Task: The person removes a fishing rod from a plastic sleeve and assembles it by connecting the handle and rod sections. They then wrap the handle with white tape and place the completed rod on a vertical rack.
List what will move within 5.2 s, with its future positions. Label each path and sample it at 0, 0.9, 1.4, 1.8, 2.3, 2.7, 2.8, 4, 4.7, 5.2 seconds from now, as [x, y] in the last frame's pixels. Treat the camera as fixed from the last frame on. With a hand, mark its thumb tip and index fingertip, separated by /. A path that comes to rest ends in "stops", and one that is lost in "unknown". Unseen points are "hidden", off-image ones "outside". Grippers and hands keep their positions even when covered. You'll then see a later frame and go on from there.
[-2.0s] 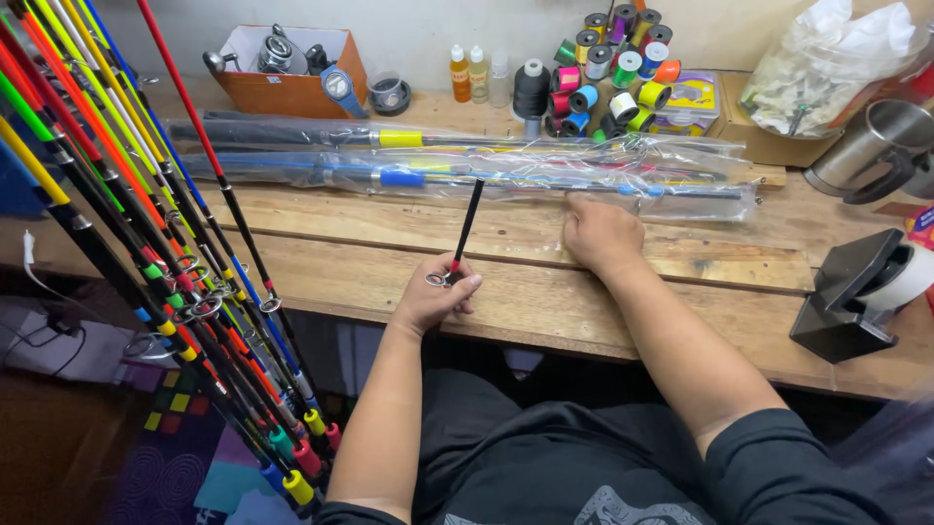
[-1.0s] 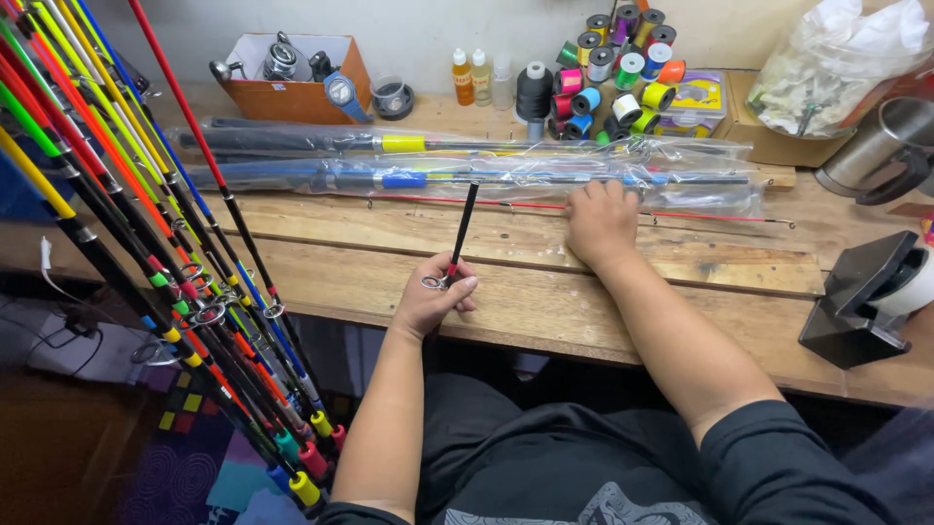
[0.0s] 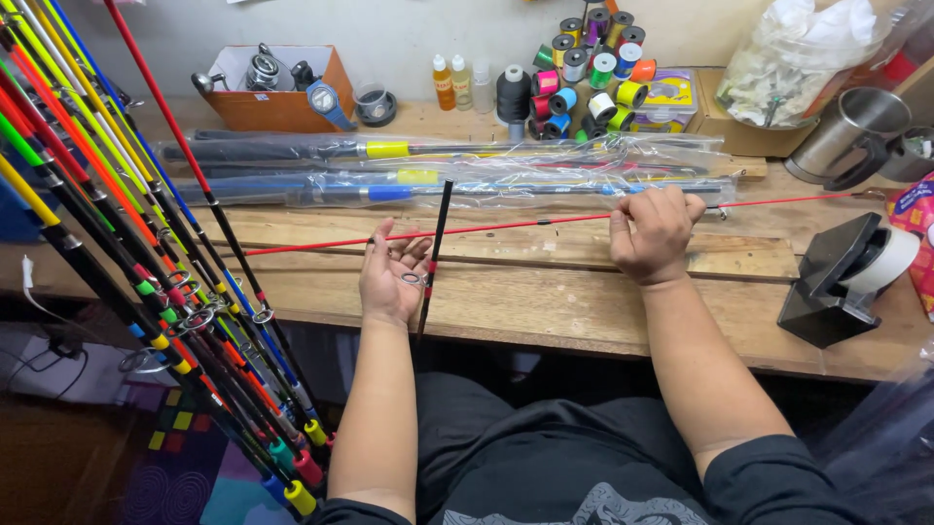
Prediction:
red fishing rod tip section: [562, 220] [569, 217] [584, 243] [608, 221] [633, 225] [644, 226] [650, 222] [675, 217] [669, 168] [662, 98]
left hand: [377, 235]/[391, 225] [391, 236]/[403, 229] [405, 239]/[423, 233] [394, 239]/[408, 232] [391, 240]/[405, 234] [406, 241]/[418, 240] [398, 241]/[412, 239] [420, 242]/[426, 241] [415, 239]/[440, 234] [451, 252]/[462, 242]
right hand: [615, 208]/[623, 218] [518, 259]/[511, 245] [522, 242]/[506, 235] [565, 223]/[550, 221] [563, 226]/[547, 224] [546, 234]/[532, 232] [557, 228]/[542, 227] [519, 237]/[510, 230] [494, 225]/[486, 227] [499, 215]/[493, 217]

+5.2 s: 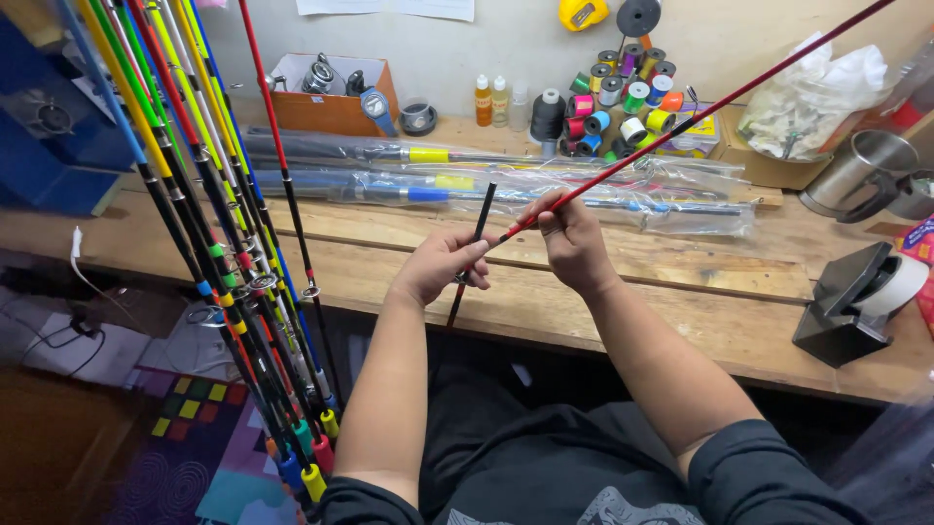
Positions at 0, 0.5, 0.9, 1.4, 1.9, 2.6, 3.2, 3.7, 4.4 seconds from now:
black fishing rod handle section: [463, 281] [458, 297] [447, 306] [399, 329] [355, 343] [324, 347] [307, 347] [294, 352] [284, 338]
red fishing rod tip section: [698, 117] [647, 110] [578, 94] [493, 49] [369, 12] outside [245, 9] [192, 28] outside
left hand: [487, 244]/[496, 238] [487, 259]/[496, 254] [465, 255]/[488, 243] [414, 258]/[440, 269] [363, 270]/[386, 280] [331, 272]/[356, 285] [311, 275]/[337, 289] [288, 285]/[317, 294] [281, 297]/[298, 283]
right hand: [539, 210]/[532, 213] [494, 234]/[487, 225] [506, 202]/[508, 149] [436, 141]/[443, 62] [361, 131]/[337, 91] [309, 138]/[302, 143] [275, 181]/[273, 190] [232, 196]/[232, 206] [229, 178]/[206, 170]

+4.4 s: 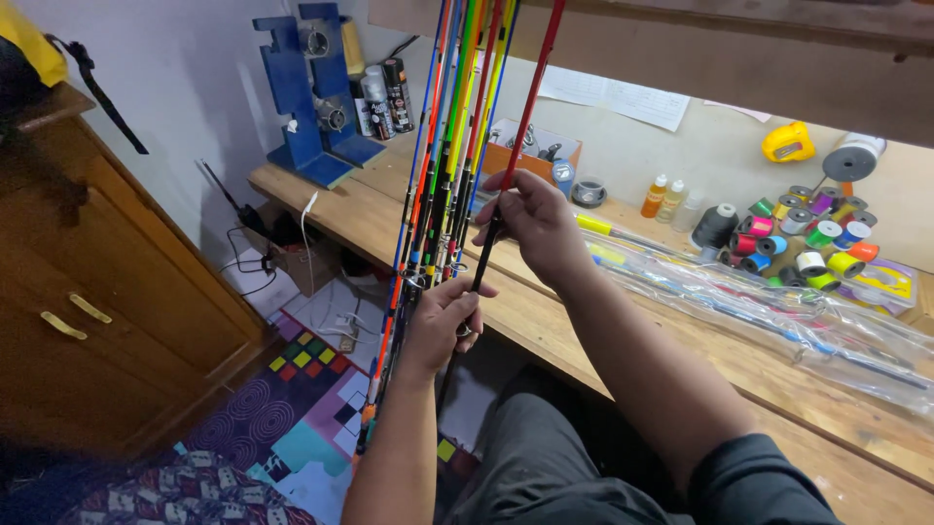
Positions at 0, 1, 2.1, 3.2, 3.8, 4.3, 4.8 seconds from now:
black fishing rod handle section: [461, 328] [480, 335] [445, 320] [433, 310] [416, 292] [398, 287] [402, 280]
red fishing rod tip section: [539, 76] [583, 71] [500, 77] [468, 88] [455, 91] [436, 98] [438, 106]
left hand: [474, 295]/[490, 290] [497, 301]/[515, 300] [454, 289]/[470, 288] [447, 272]/[441, 260] [419, 275]/[420, 256] [403, 266]/[402, 250] [401, 261]/[404, 248]
right hand: [501, 195]/[487, 185] [534, 200]/[521, 195] [475, 208]/[465, 169] [453, 202]/[449, 165] [440, 205]/[447, 162] [450, 195]/[455, 161] [458, 199]/[471, 164]

